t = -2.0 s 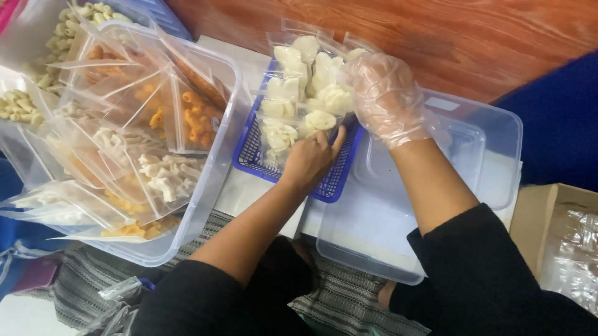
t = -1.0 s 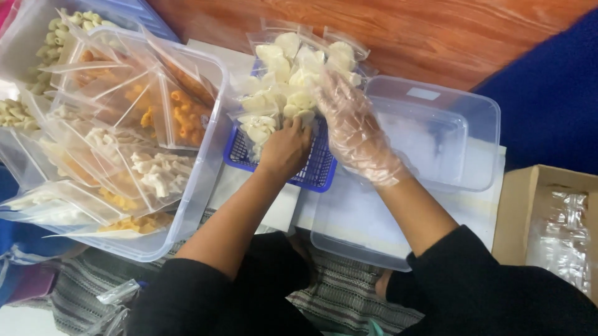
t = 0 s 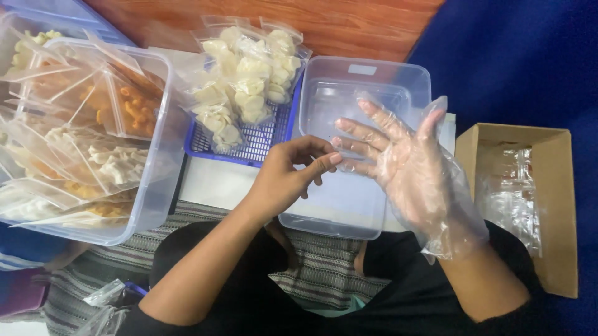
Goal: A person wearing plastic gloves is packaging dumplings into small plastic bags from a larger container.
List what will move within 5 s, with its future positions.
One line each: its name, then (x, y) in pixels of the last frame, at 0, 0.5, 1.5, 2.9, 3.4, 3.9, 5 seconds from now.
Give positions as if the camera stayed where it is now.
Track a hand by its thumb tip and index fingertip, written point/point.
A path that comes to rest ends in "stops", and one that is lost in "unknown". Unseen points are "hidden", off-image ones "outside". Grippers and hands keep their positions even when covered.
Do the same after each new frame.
small clear bag of pale round slices: (220, 126) (220, 126) (229, 131) (195, 129) stops
small clear bag of pale round slices: (250, 101) (250, 101) (250, 101) (270, 97) (272, 109) (266, 113) (261, 106)
small clear bag of pale round slices: (210, 94) (210, 94) (210, 94) (235, 96) (237, 94) hidden hidden
left hand: (337, 162)/(334, 156) (325, 164)/(323, 166) (212, 115)/(214, 117) (249, 120)/(208, 85) (249, 106)/(214, 63) (268, 96)/(258, 98) (249, 91)/(253, 90)
right hand: (443, 110)/(360, 101) (423, 119)/(346, 112) (252, 137)/(257, 104) (276, 85)/(288, 75) (283, 85)/(293, 89) (282, 98)/(276, 101) (265, 103)/(280, 93)

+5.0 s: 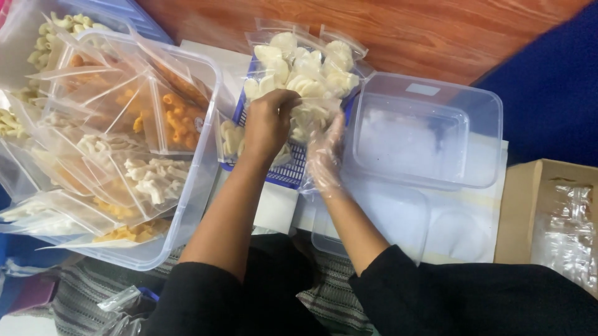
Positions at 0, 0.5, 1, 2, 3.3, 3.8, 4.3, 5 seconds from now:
small clear bag of pale round slices: (231, 139) (231, 139) (231, 139) (231, 139) (254, 126) (260, 113) (266, 100) (270, 106)
small clear bag of pale round slices: (309, 121) (310, 119) (318, 106) (324, 103) (323, 110) stops
left hand: (295, 100)/(300, 100) (298, 110)/(302, 96) (286, 122)/(284, 100) (280, 124)/(271, 69) (232, 125)/(241, 97) (271, 95)/(280, 104) (263, 122)/(262, 118) (276, 124)/(262, 130)
right hand: (308, 113)/(324, 102) (294, 142)/(326, 117) (296, 154)/(310, 121) (304, 147)/(285, 121) (268, 150)/(269, 139) (273, 149)/(264, 139) (276, 138)/(265, 125) (288, 155)/(277, 133)

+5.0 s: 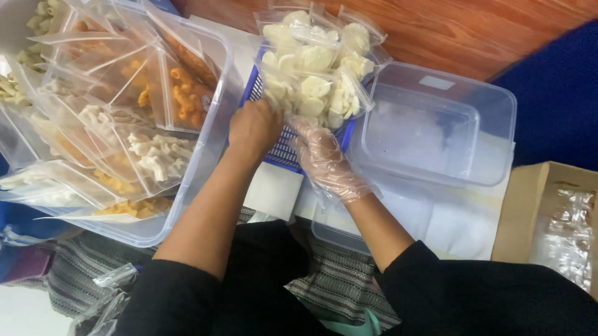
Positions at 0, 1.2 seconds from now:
left hand: (282, 111)/(267, 117) (278, 113)/(273, 96)
right hand: (295, 142)/(285, 118) (319, 104)/(317, 73)

